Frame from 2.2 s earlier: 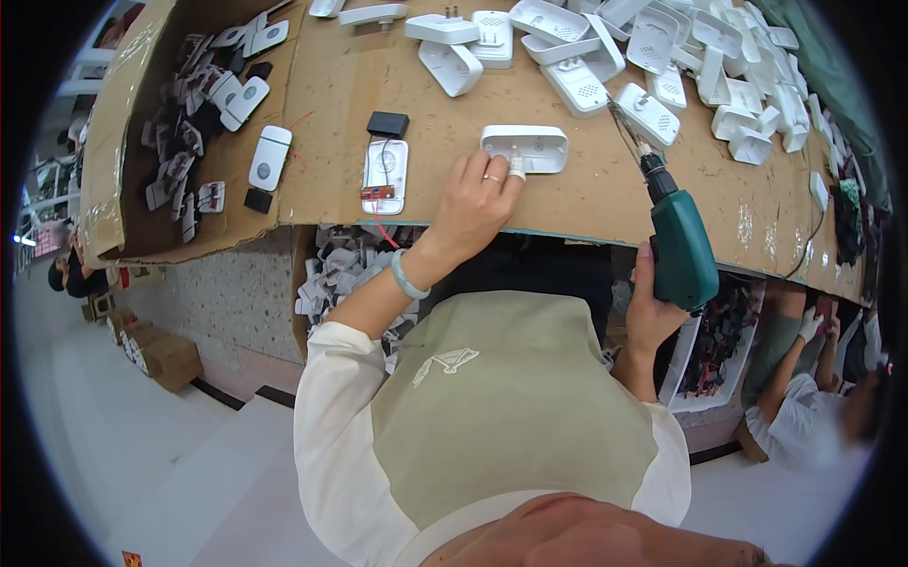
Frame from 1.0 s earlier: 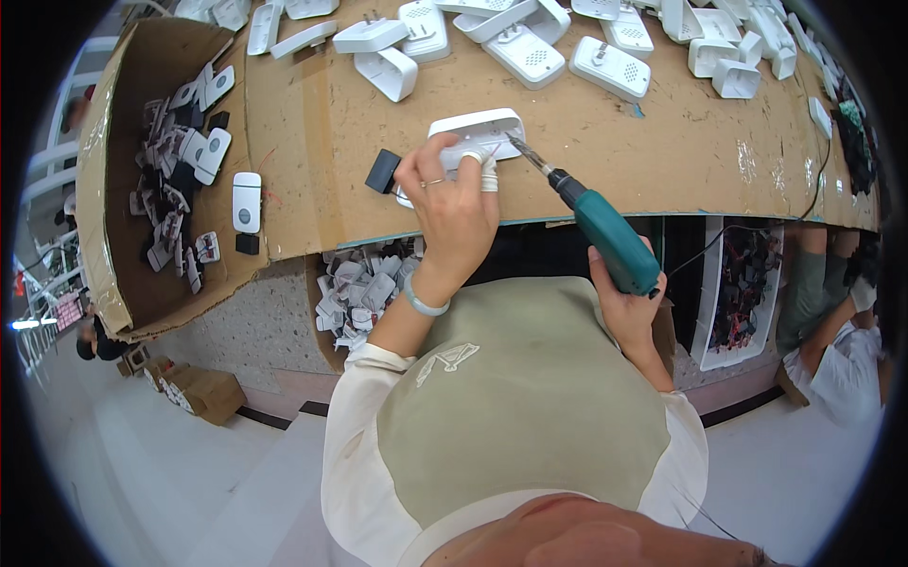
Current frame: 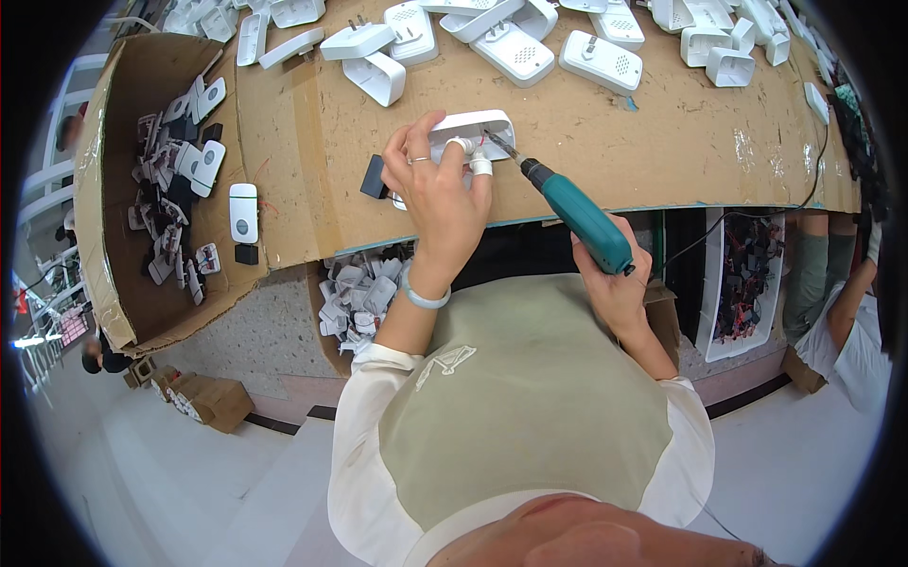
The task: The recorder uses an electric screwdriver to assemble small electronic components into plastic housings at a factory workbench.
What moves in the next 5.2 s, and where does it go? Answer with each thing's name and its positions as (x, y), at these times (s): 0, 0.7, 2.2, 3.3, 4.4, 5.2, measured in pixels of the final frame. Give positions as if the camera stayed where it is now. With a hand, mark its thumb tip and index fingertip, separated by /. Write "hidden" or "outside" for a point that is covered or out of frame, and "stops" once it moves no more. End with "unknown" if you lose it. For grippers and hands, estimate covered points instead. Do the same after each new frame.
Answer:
teal soldering gun: (583, 220) (582, 220) (591, 229) (622, 238) (592, 223) (580, 219)
right hand: (577, 241)/(588, 218) (577, 244)/(589, 221) (582, 250)/(594, 225) (599, 252)/(611, 230) (582, 243)/(596, 219) (574, 244)/(590, 217)

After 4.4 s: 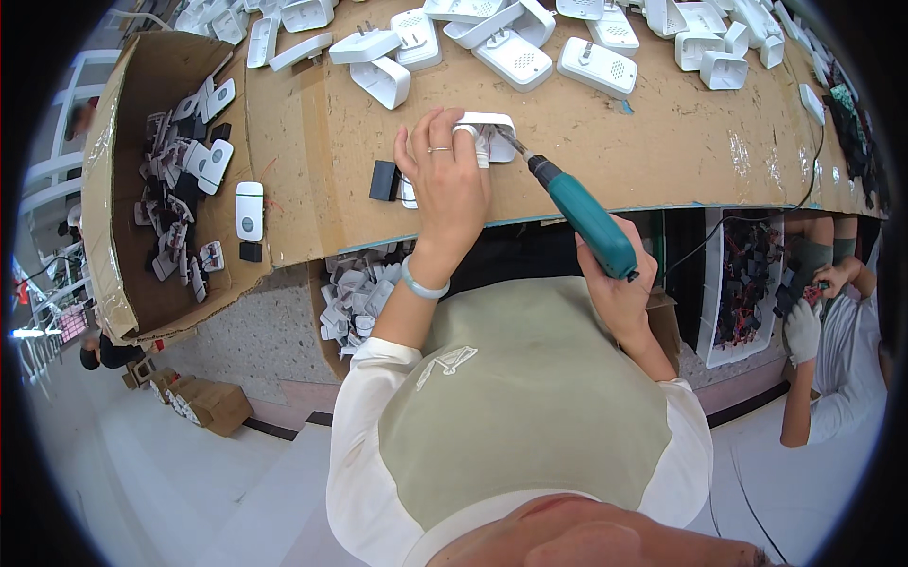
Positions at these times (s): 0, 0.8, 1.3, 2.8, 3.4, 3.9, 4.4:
teal soldering gun: (590, 223) (579, 219) (578, 220) (575, 223) (574, 222) (571, 222) (631, 237)
right hand: (581, 243)/(595, 219) (573, 244)/(589, 216) (573, 244)/(588, 218) (579, 254)/(591, 222) (579, 252)/(590, 218) (578, 253)/(591, 221) (607, 248)/(622, 229)

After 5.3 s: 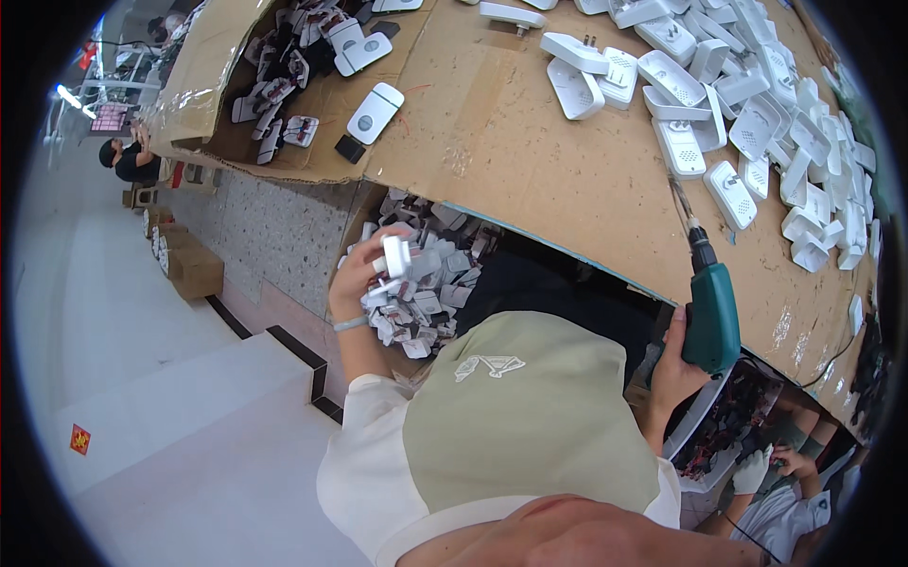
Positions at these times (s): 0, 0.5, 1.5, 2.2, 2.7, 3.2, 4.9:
teal soldering gun: (712, 312) (709, 297) (712, 304) (714, 290) (713, 297) (706, 291) (636, 270)
white plastic housing: (575, 52) (575, 52) (593, 155) (598, 173) (598, 173) (598, 173) (591, 172)
white plastic housing: (575, 91) (575, 91) (517, 124) (525, 122) stops
white cover with circuit board: (375, 113) (375, 113) (375, 113) (380, 108) (410, 108) (420, 110) (490, 203)
left hand: (394, 257)/(406, 239) (417, 206)/(408, 200) (567, 158)/(583, 132) (386, 120)/(366, 98) (394, 84)/(389, 74) (431, 69)/(417, 63) (566, 192)/(558, 182)
right hand: (682, 309)/(686, 309) (671, 299)/(683, 296) (673, 302)/(686, 297) (683, 296)/(690, 293) (676, 299)/(686, 293) (671, 294)/(680, 290) (626, 291)/(643, 271)

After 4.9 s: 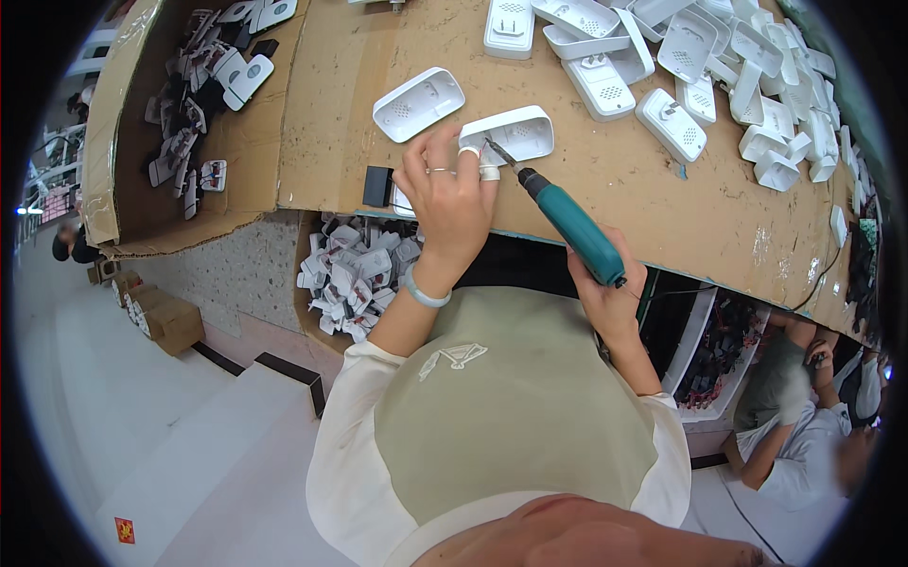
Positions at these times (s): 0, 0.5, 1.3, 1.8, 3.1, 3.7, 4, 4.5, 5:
teal soldering gun: (577, 231) (577, 230) (594, 242) (606, 253) (579, 222) (575, 221) (573, 221) (573, 222) (609, 245)
right hand: (572, 255)/(586, 231) (572, 254)/(587, 233) (582, 259)/(596, 240) (590, 267)/(605, 249) (572, 246)/(586, 221) (569, 248)/(584, 221) (569, 249)/(587, 223) (571, 248)/(587, 226) (591, 260)/(606, 242)

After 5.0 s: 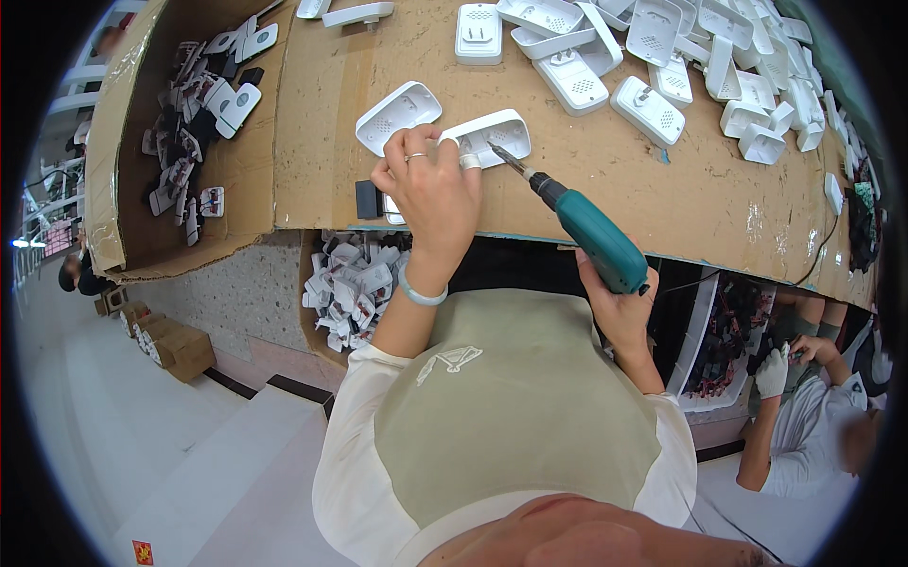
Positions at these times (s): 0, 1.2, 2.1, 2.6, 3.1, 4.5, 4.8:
teal soldering gun: (597, 238) (564, 215) (566, 216) (581, 224) (654, 252) (729, 181) (736, 166)
white plastic housing: (485, 139) (486, 139) (485, 139) (487, 139) (480, 163) hidden hidden
bunch of wired white covers: (227, 98) (227, 98) (227, 98) (227, 98) (227, 98) (230, 111) (249, 100)
left hand: (464, 164)/(452, 155) (465, 165)/(452, 154) (465, 165)/(452, 154) (465, 165)/(452, 156) (449, 189)/(438, 187) (181, 93)/(164, 99) (257, 55)/(232, 51)
right hand: (581, 255)/(594, 235) (561, 239)/(573, 219) (563, 241)/(574, 223) (570, 245)/(581, 226) (613, 264)/(628, 251) (685, 166)/(690, 164) (691, 175)/(699, 163)

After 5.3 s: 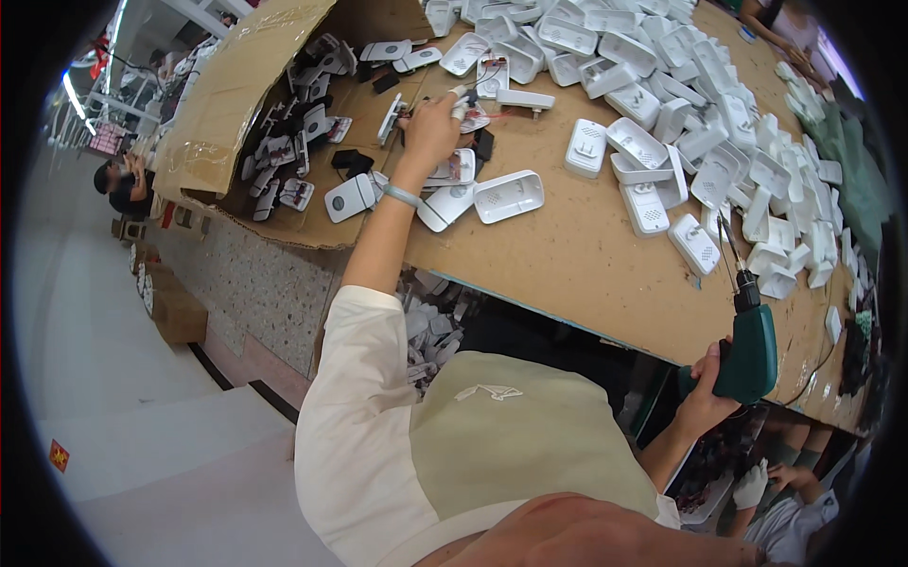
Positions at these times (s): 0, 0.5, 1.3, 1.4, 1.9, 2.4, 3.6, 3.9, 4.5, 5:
teal soldering gun: (751, 349) (737, 344) (721, 339) (723, 336) (730, 346) (721, 330) (672, 355) (656, 340) (637, 325) (635, 325)
white plastic housing: (508, 196) (508, 196) (508, 196) (508, 196) (508, 196) (508, 196) (508, 196) (579, 236) stops
bunch of wired white covers: (444, 159) (425, 175) stops
white cover with circuit board: (445, 206) (445, 206) (445, 206) (445, 206) (445, 206) (445, 206) (491, 232) (513, 214) hidden hidden
left hand: (452, 118)/(455, 100) (365, 108)/(375, 100) (418, 149)/(390, 132) (492, 193)/(479, 163) (518, 210)/(511, 185) (366, 126)/(362, 141) (534, 279)/(533, 272) (569, 242)/(564, 246) stops
right hand: (716, 344)/(730, 335) (700, 341)/(713, 330) (681, 340)/(698, 327) (679, 341)/(697, 326) (691, 343)/(706, 331) (682, 330)/(696, 317) (642, 362)/(657, 350) (632, 350)/(641, 342) (627, 340)/(641, 325) (626, 341)/(640, 325)

